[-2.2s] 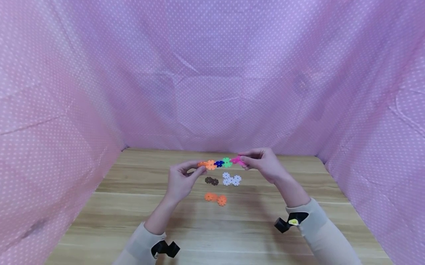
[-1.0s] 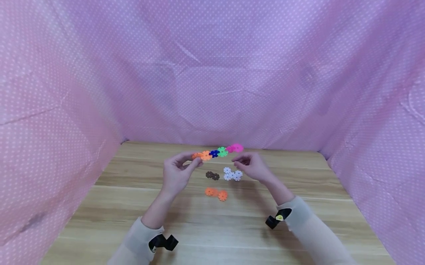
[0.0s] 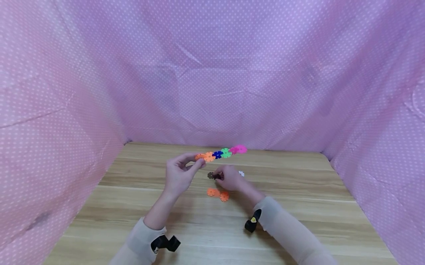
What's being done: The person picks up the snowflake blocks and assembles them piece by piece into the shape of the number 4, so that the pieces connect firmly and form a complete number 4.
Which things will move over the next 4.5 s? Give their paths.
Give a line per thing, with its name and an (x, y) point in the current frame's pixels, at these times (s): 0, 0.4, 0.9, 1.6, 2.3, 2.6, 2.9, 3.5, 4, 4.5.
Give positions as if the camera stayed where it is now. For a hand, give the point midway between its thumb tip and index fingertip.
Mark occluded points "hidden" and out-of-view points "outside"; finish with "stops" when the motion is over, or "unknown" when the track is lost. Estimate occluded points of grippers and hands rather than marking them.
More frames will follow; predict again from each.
brown snowflake block: (216, 177) (217, 177) (221, 178) (236, 157) (252, 147) (251, 149) (251, 149) (250, 151) (254, 153) (254, 151)
right hand: (213, 179) (214, 181) (219, 181) (234, 158) (252, 145) stops

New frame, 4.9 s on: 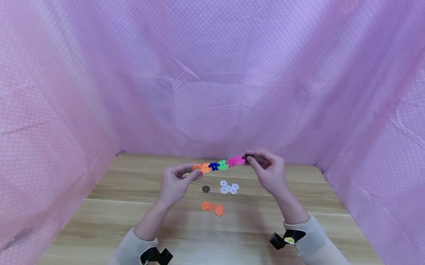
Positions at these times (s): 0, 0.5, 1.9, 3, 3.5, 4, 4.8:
multicolored snowflake block chain: (218, 166) (218, 166) (213, 169) (214, 171) (215, 171) (214, 171) (223, 185)
brown snowflake block: (247, 158) (247, 161) (244, 165) (242, 166) (244, 165) (241, 167) (236, 158)
left hand: (198, 172) (198, 171) (212, 173) (212, 176) (214, 175) (213, 175) (230, 177)
right hand: (246, 157) (247, 160) (245, 165) (243, 166) (244, 165) (242, 165) (238, 158)

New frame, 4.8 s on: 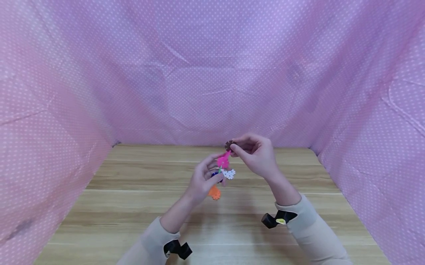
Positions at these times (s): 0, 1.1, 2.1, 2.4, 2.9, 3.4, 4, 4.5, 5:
multicolored snowflake block chain: (218, 172) (218, 177) (215, 152) (209, 148) (205, 143) (207, 142) stops
brown snowflake block: (230, 146) (227, 152) (234, 132) (225, 123) (220, 116) (222, 115) (223, 115) (223, 114) (228, 115)
brown snowflake block: (202, 175) (202, 175) (202, 175) (202, 175) (202, 175) (202, 175) (203, 177) (205, 175) (212, 154)
left hand: (224, 164) (227, 161) (204, 166) (200, 164) (195, 160) (195, 159) stops
right hand: (231, 146) (230, 153) (237, 132) (235, 129) (210, 162) (203, 174) (200, 179) (204, 177) (211, 154)

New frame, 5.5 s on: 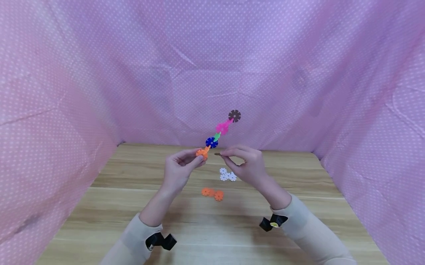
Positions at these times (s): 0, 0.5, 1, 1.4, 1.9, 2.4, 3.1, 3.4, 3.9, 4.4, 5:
multicolored snowflake block chain: (214, 140) (218, 143) (221, 145) (222, 147) (221, 145) stops
brown snowflake block: (234, 116) (240, 120) (244, 123) (246, 125) (245, 124) (244, 125) stops
white snowflake block: (233, 174) (233, 174) (233, 174) (233, 174) (233, 174) (233, 174) (233, 174) (233, 174) (235, 174) (238, 172) (235, 156)
right hand: (221, 157) (217, 159) (216, 159) (214, 161) (218, 159) (233, 156) (235, 166) (234, 171) (232, 176) (237, 173) (231, 156)

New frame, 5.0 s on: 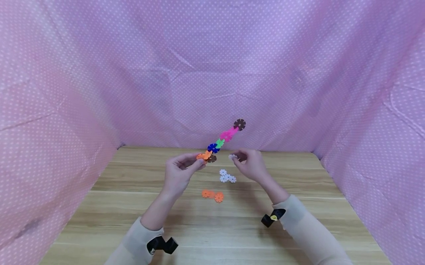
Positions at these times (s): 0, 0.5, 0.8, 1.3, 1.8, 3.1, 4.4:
multicolored snowflake block chain: (216, 146) (216, 145) (218, 146) (220, 147) (221, 147) (210, 136) (212, 139)
brown snowflake block: (240, 124) (239, 124) (242, 124) (245, 128) (247, 128) (234, 114) (233, 117)
brown snowflake block: (212, 158) (212, 158) (214, 158) (214, 159) (215, 159) (205, 149) (207, 152)
white snowflake block: (232, 157) (226, 156) (224, 157) (222, 158) (222, 157) (214, 147) (215, 151)
white snowflake block: (232, 180) (232, 180) (232, 180) (232, 180) (232, 180) (232, 180) (232, 163)
left hand: (200, 159) (200, 159) (202, 159) (204, 159) (204, 159) (194, 150) (197, 154)
right hand: (230, 157) (224, 156) (222, 157) (221, 158) (221, 159) (231, 172) (231, 164)

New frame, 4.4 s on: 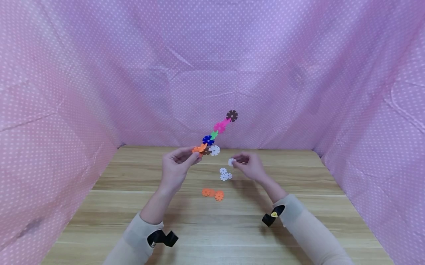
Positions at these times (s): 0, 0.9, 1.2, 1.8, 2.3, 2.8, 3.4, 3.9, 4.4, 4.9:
brown snowflake block: (232, 116) (235, 119) (236, 119) (236, 119) (238, 122) (239, 117) (234, 117) stops
white snowflake block: (232, 162) (227, 152) (224, 152) (223, 152) (223, 155) (224, 151) (222, 151) stops
right hand: (231, 162) (227, 153) (228, 154) (227, 156) (227, 158) (227, 154) (226, 166) (224, 176) (216, 189) (215, 197)

